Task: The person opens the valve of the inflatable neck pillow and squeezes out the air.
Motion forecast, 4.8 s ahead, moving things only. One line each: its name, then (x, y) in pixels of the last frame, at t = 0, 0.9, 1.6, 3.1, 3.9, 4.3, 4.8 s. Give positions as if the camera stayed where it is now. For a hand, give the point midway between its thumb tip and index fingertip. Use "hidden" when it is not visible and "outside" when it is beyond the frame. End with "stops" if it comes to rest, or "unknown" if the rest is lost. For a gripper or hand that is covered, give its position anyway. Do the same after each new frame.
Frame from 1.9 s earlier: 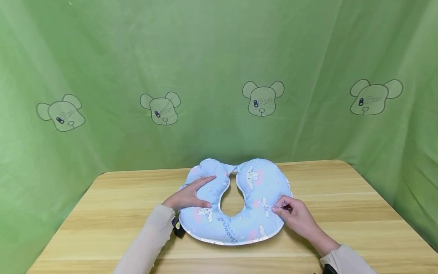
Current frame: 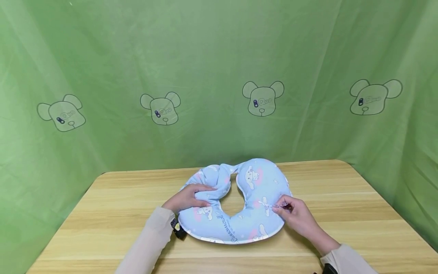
left hand: (224, 196) (224, 198) (224, 200) (221, 202) stops

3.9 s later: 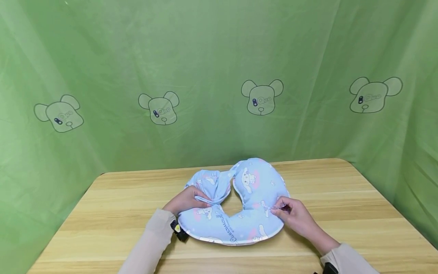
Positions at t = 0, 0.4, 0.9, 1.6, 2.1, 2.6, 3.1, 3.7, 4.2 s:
left hand: (220, 204) (221, 204) (221, 205) (220, 196) (218, 189) (220, 195) (227, 204) (231, 210) (234, 211)

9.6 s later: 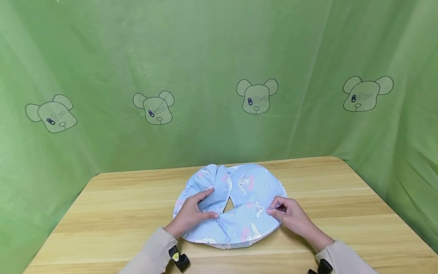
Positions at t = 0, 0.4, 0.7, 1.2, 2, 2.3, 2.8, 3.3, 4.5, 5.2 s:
left hand: (227, 200) (228, 196) (243, 202) (267, 203) (277, 205) (279, 208) unknown

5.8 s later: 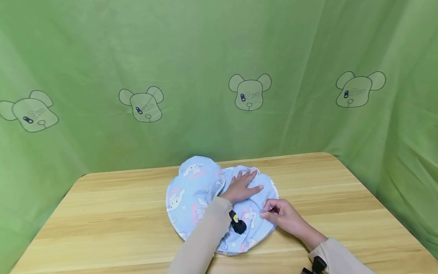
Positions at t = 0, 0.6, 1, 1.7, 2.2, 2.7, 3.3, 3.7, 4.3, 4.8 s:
left hand: (269, 177) (269, 181) (268, 186) (266, 185) (245, 177) (210, 171) (212, 175) (214, 180) (216, 184) (216, 185)

